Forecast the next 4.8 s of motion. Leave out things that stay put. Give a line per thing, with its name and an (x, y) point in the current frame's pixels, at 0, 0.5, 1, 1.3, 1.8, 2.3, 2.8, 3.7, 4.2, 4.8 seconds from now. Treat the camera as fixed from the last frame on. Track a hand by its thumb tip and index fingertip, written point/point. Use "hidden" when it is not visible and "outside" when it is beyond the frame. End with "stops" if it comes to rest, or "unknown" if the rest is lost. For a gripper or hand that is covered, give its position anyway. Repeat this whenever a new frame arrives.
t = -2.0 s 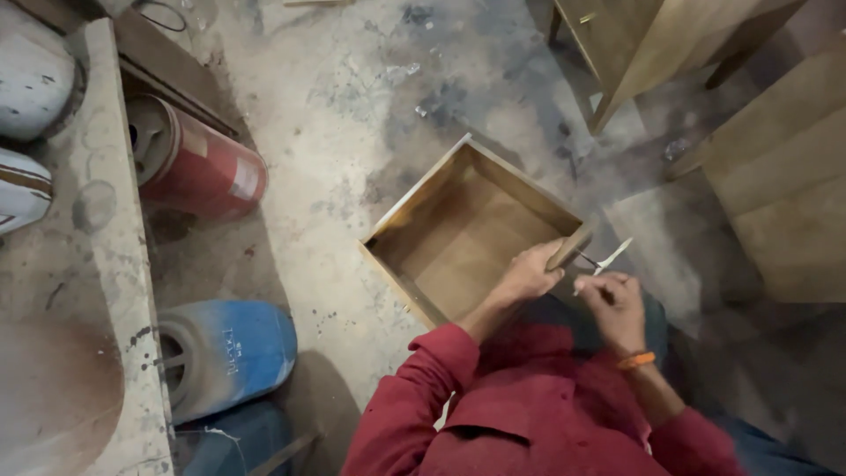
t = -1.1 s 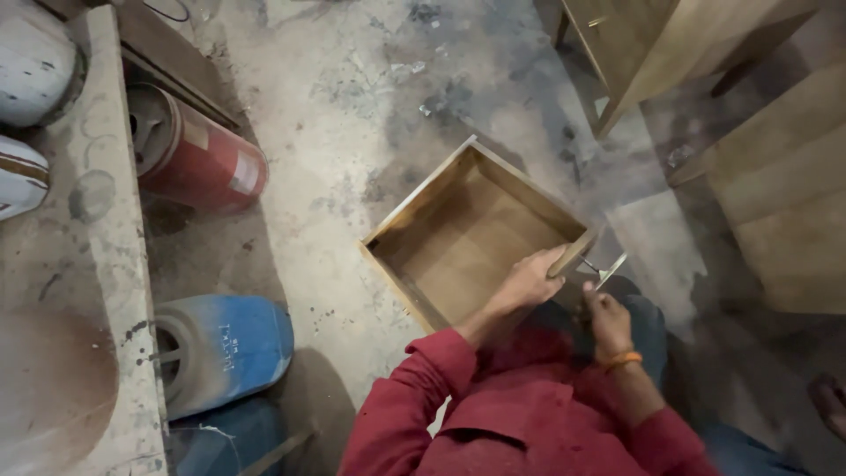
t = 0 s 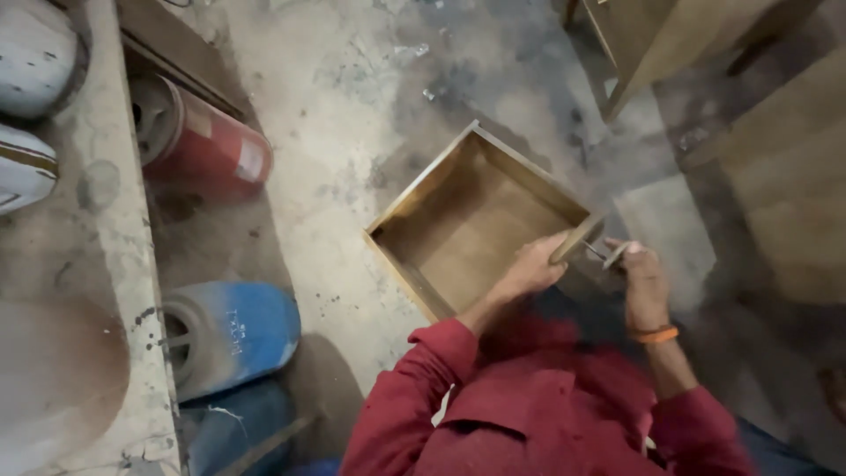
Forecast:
white T-handle wrench: (609, 259) (605, 262) (614, 256) (612, 259) (610, 261) (591, 280) (587, 283) (600, 278) (597, 263) (590, 290)
left hand: (566, 264)/(572, 229) (564, 267)/(571, 229) (567, 263)/(578, 228) (568, 264)/(572, 226) (567, 266)/(571, 228) (561, 274)/(573, 235) (557, 274)/(565, 234) (561, 274)/(563, 248) (559, 265)/(563, 232) (564, 277)/(568, 237)
right hand: (632, 248)/(613, 249) (603, 273)/(600, 273) (588, 279)/(589, 270) (593, 283)/(589, 275) (633, 255)/(619, 260) (604, 280)/(608, 266) (597, 283)/(592, 269) (618, 281)/(631, 266) (618, 263)/(607, 263) (614, 264)/(619, 255)

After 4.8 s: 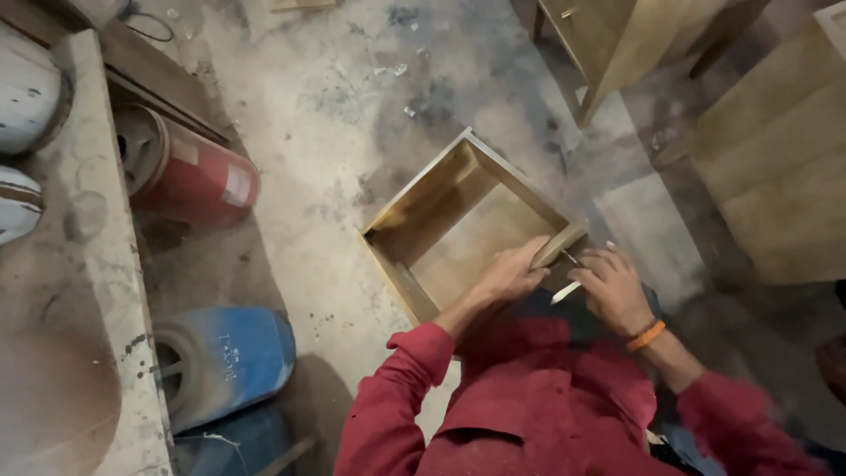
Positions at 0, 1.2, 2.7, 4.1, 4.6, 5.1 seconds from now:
wooden drawer: (471, 231) (459, 229) (466, 223) (485, 224) (458, 236) (452, 236)
white T-handle wrench: (572, 284) (578, 265) (552, 311) (597, 204) (530, 166) (526, 173)
left hand: (546, 273)/(547, 235) (539, 270)/(542, 239) (538, 292)/(553, 261) (427, 294)/(429, 294) (431, 313)/(437, 311) (429, 315)/(431, 312)
right hand: (592, 258)/(597, 249) (572, 253)/(575, 256) (562, 314)/(550, 299) (575, 221)/(603, 211) (511, 187)/(535, 164) (523, 190)/(535, 182)

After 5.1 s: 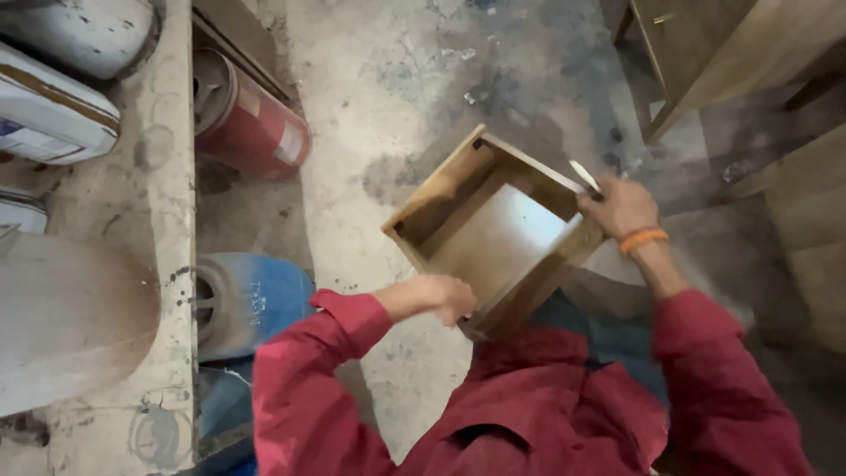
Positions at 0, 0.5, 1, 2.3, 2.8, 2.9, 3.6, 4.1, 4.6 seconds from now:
wooden drawer: (494, 231) (513, 194) (514, 218) (508, 228) (527, 201) (528, 200) (518, 193) stops
white T-handle wrench: (587, 178) (620, 290) (635, 308) (575, 309) (594, 296) (595, 295) (584, 292) (584, 295) (584, 288)
left hand: (455, 306)/(458, 303) (571, 269)/(559, 259) (565, 262)/(546, 260) (544, 295)/(541, 266) (545, 301)/(542, 282) (543, 301)/(541, 280) (548, 291)/(538, 273) stops
right hand: (580, 196)/(594, 190) (600, 292)/(617, 284) (629, 317)/(642, 317) (578, 285)/(566, 274) (567, 293)/(574, 295) (569, 292)/(573, 295) (588, 294)/(605, 263) (583, 304)/(583, 278) (607, 277)/(619, 264)

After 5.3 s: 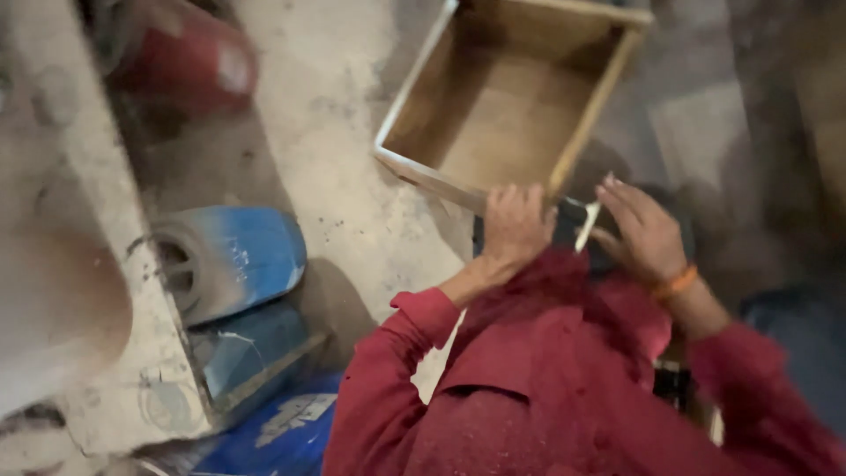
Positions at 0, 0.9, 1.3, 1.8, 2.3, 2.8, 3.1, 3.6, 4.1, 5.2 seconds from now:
wooden drawer: (506, 103) (536, 90) (533, 95) (521, 96) (516, 91) (523, 100) (522, 101) (520, 108) (519, 114) (516, 114)
white T-handle wrench: (590, 216) (595, 219) (597, 206) (615, 207) (599, 214) (607, 217) (612, 211) (619, 216) stops
left hand: (556, 214)/(542, 203) (571, 213)/(551, 204) (575, 204)/(553, 203) (573, 214)/(555, 200) (561, 212)/(545, 204) (575, 215)/(559, 206) (564, 239)/(555, 204) (574, 243)/(562, 205) (574, 253)/(567, 200) (574, 249)/(561, 212)
right hand: (597, 225)/(601, 188) (620, 202)/(610, 210) (600, 202)/(591, 225) (602, 225)/(622, 187) (619, 210)/(650, 174) (622, 219)/(648, 187) (607, 217)/(610, 205) (608, 226)/(627, 192) (633, 217)/(643, 187) (634, 199)/(615, 217)

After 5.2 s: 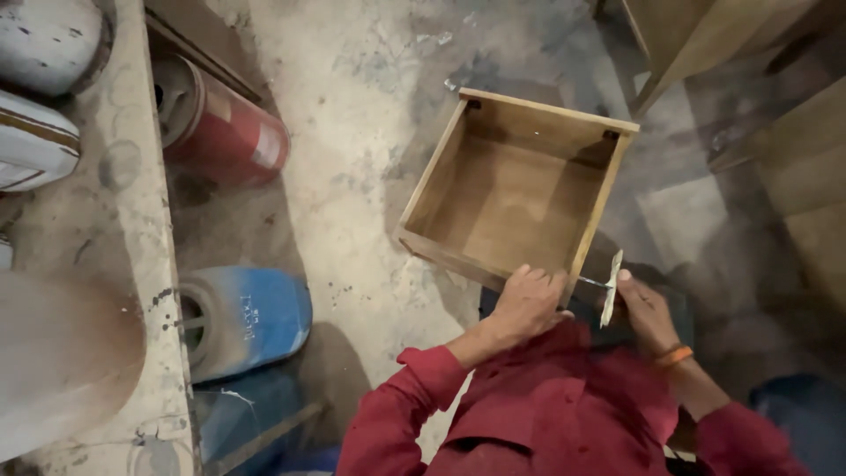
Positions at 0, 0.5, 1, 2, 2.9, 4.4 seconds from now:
left hand: (570, 319)/(557, 283) (570, 317)/(555, 286) (570, 312)/(556, 281) (567, 315)/(556, 268) (570, 317)/(563, 263) (565, 310)/(558, 261)
right hand: (623, 276)/(607, 293) (623, 280)/(609, 295) (613, 285)/(612, 281) (617, 275)/(604, 292) (603, 300)/(611, 268) (613, 290)/(626, 257)

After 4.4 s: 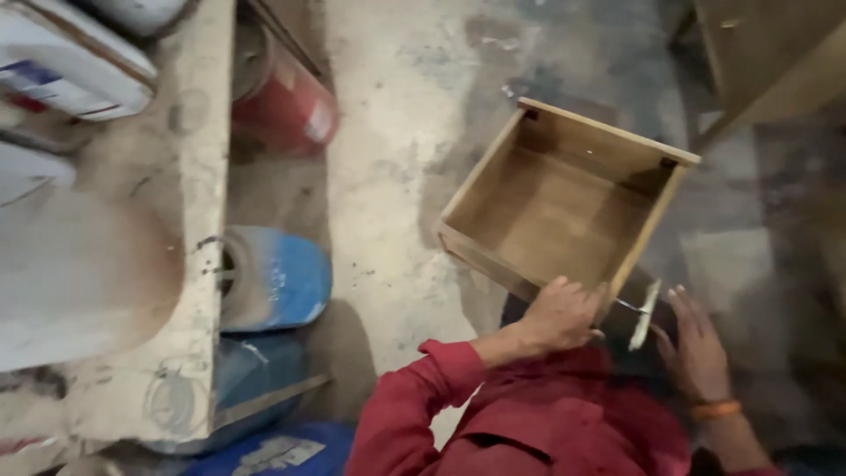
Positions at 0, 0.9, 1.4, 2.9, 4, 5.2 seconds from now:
right hand: (653, 322)/(672, 293) (655, 314)/(639, 322) (654, 320)/(648, 308) (647, 331)/(655, 297) (652, 310)/(660, 297) (644, 312)/(631, 308)

